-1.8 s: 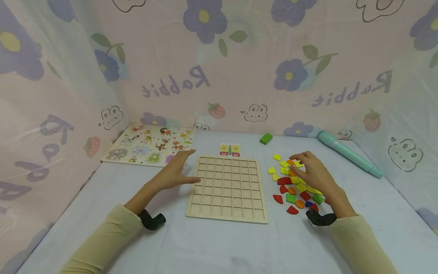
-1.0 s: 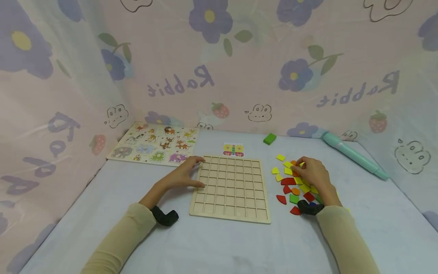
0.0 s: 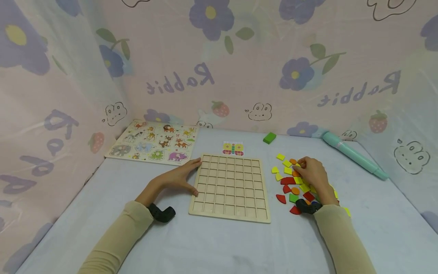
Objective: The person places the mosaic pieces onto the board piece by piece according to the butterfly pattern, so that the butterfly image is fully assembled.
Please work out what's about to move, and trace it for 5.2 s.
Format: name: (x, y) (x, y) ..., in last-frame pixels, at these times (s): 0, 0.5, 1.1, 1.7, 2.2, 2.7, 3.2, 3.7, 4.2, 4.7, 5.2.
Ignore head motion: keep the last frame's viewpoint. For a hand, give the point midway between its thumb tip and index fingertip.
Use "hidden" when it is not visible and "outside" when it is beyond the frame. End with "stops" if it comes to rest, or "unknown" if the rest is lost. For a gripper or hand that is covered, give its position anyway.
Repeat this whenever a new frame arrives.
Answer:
yellow mosaic tile: (298, 165) (286, 159) (217, 161) (205, 164) stops
yellow square tile: (281, 157) (281, 157) (281, 157) (281, 157) (281, 157) (281, 157) (281, 157) (280, 157) (238, 151) (215, 163) (213, 165)
right hand: (300, 166) (287, 159) (218, 163) (206, 164) (206, 165) (247, 156) (286, 158) (282, 158) (239, 153) (215, 166) (213, 166)

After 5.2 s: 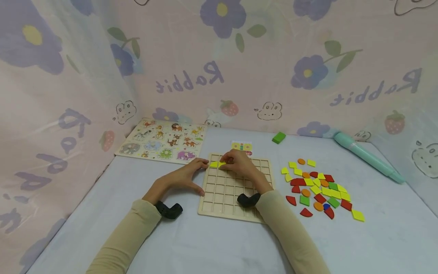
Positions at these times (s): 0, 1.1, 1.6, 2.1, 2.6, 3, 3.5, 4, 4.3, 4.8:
yellow quarter-circle tile: (284, 170) (284, 170) (281, 165) (243, 160) (231, 164) stops
right hand: (222, 165) (288, 172) (282, 167) (243, 163) (230, 166) (232, 167) (234, 166) (277, 157) (301, 159) (303, 161)

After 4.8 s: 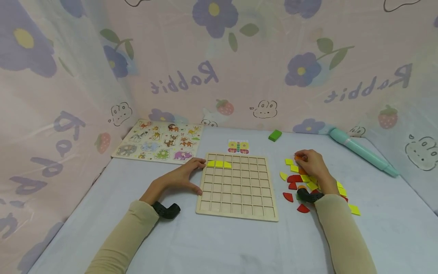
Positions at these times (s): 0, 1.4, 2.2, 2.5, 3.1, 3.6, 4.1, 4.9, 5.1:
orange round tile: (297, 158) (236, 163) stops
yellow quarter-circle tile: (283, 177) (283, 177) (283, 177) (283, 177) (282, 173) (278, 171) (246, 166) stops
right hand: (298, 158) (236, 166) (277, 158) (286, 170) (282, 175) (279, 173) (248, 167) (254, 164) (269, 162)

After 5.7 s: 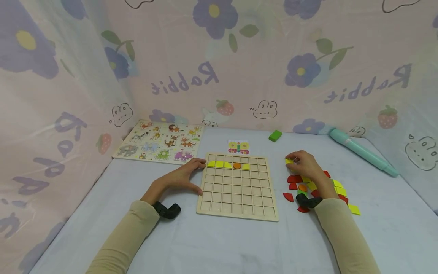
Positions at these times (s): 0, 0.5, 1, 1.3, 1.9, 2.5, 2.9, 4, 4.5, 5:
yellow square tile: (289, 161) (274, 160) (255, 166) stops
right hand: (289, 163) (275, 162) (256, 167) (255, 168) (256, 168) (273, 161) (303, 163) (320, 173) stops

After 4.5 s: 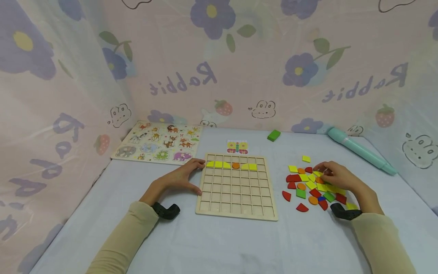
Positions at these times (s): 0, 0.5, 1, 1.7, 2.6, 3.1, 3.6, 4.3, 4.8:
yellow mosaic tile: (318, 174) (318, 172) (289, 164) (260, 167) stops
yellow square tile: (293, 169) (293, 169) (293, 169) (293, 169) (292, 169) (291, 168) (266, 163) (210, 169) (209, 170)
right hand: (320, 176) (319, 175) (292, 167) (263, 168) (296, 170) (295, 170) (267, 166) (211, 171) (208, 171)

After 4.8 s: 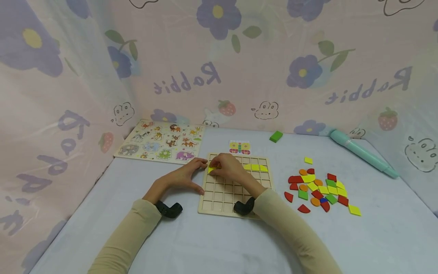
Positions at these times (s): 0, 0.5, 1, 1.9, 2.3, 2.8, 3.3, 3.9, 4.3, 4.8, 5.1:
yellow square tile: (309, 161) (309, 161) (308, 160) (307, 160) (285, 153) (243, 161) (224, 168) (222, 170) (230, 165) (276, 164) (277, 165)
right hand: (211, 171) (222, 166) (287, 158) (309, 161) (287, 154) (244, 163) (223, 170) (221, 172) (230, 167) (278, 163) (294, 165)

